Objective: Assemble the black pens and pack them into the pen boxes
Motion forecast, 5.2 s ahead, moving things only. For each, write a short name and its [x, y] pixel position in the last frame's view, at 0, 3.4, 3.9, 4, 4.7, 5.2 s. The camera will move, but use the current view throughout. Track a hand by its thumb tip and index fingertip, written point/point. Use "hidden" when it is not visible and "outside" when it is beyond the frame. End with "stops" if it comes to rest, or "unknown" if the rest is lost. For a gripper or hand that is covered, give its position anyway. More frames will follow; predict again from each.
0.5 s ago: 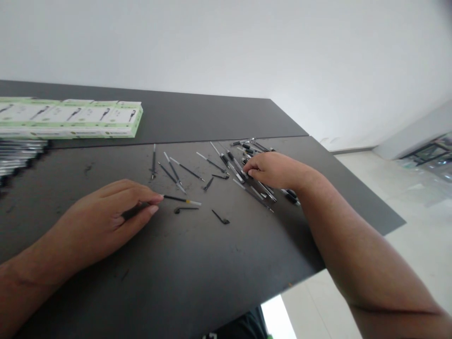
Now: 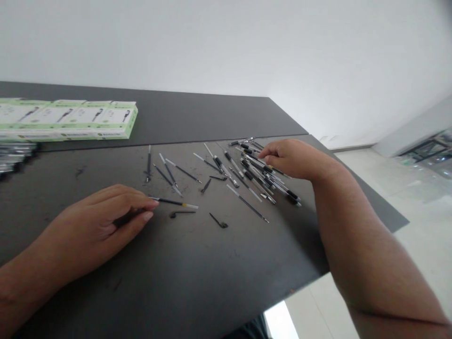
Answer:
clear pen with black grip: hidden hidden hidden hidden [264, 155] [283, 147]
right hand: [268, 159]/[259, 161] [251, 176]/[245, 174] [251, 178]/[244, 175] [253, 177]/[245, 174] [258, 152]/[259, 158] [275, 138]/[275, 145]

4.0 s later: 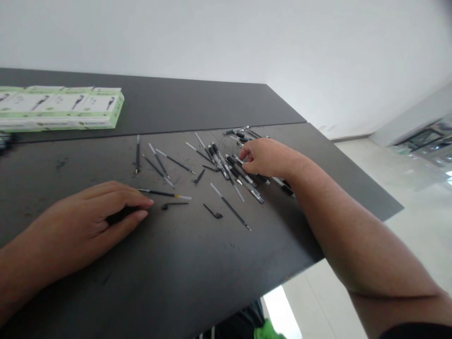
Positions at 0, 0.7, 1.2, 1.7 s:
clear pen with black grip: hidden [260, 143] [279, 135] [274, 128]
right hand: [248, 167]/[241, 165] [253, 141]/[254, 147] [271, 125]/[271, 133] [273, 131]/[270, 135]

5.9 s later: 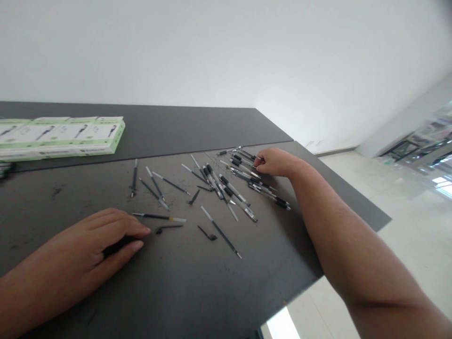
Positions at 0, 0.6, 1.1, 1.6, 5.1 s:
right hand: [262, 170]/[256, 169] [263, 173]/[255, 172] [264, 163]/[258, 162] stops

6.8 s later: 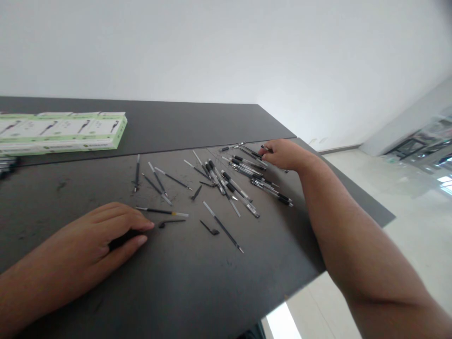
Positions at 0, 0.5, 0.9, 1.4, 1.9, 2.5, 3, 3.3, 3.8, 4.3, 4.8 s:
clear pen with black grip: [269, 151] [269, 151] [269, 150] [269, 150] [268, 150] [269, 152] [273, 139] [267, 131] [245, 151] [240, 148] [257, 137]
left hand: [138, 239]/[147, 230] [140, 238]/[147, 230] [141, 239]/[148, 230] [142, 239]/[148, 230] [141, 240]/[148, 230] [142, 239]/[149, 230] [143, 237]/[152, 231] stops
right hand: [266, 158]/[260, 157] [266, 159]/[260, 157] [266, 159]/[259, 157] [266, 159]/[259, 157] [264, 157]/[258, 156] [261, 155]/[252, 157] [268, 131]/[266, 133] [267, 117]/[263, 128] [253, 138]/[247, 146] [243, 159]/[238, 139] [255, 152]/[246, 135]

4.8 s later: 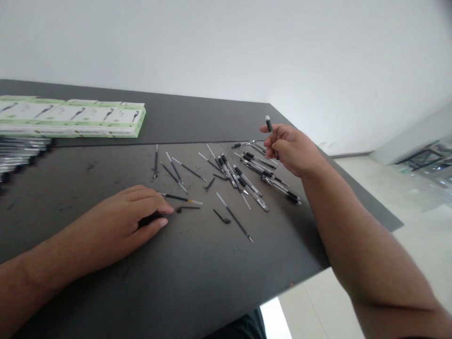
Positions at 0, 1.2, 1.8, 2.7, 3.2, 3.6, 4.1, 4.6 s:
clear pen with black grip: [271, 135] [256, 160] [239, 181] [240, 180] [240, 179] [230, 172] [224, 167] [193, 222]
left hand: [164, 217]/[171, 216] [164, 217]/[170, 216] [165, 217]/[173, 216] [168, 219]/[174, 217] [168, 220]/[175, 217] [169, 219]/[176, 217] [171, 214]/[176, 212] [180, 227]/[179, 231]
right hand: [268, 149]/[260, 132] [252, 171]/[249, 170] [237, 191]/[243, 190] [244, 185]/[247, 187] [247, 185]/[249, 188] [231, 177]/[234, 178] [223, 173]/[226, 176] [196, 220]/[196, 222]

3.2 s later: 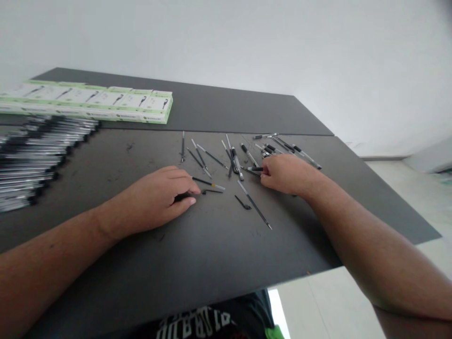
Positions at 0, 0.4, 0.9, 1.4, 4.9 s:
clear pen with black grip: [260, 169] [251, 162] [246, 156] [218, 202] [248, 169]
left hand: [194, 198]/[198, 197] [195, 198]/[199, 198] [197, 193]/[200, 193] [207, 205]/[205, 209] [175, 163]/[171, 168]
right hand: [267, 176]/[268, 179] [251, 167]/[253, 168] [245, 162]/[247, 165] [222, 200]/[220, 203] [251, 170]/[244, 172]

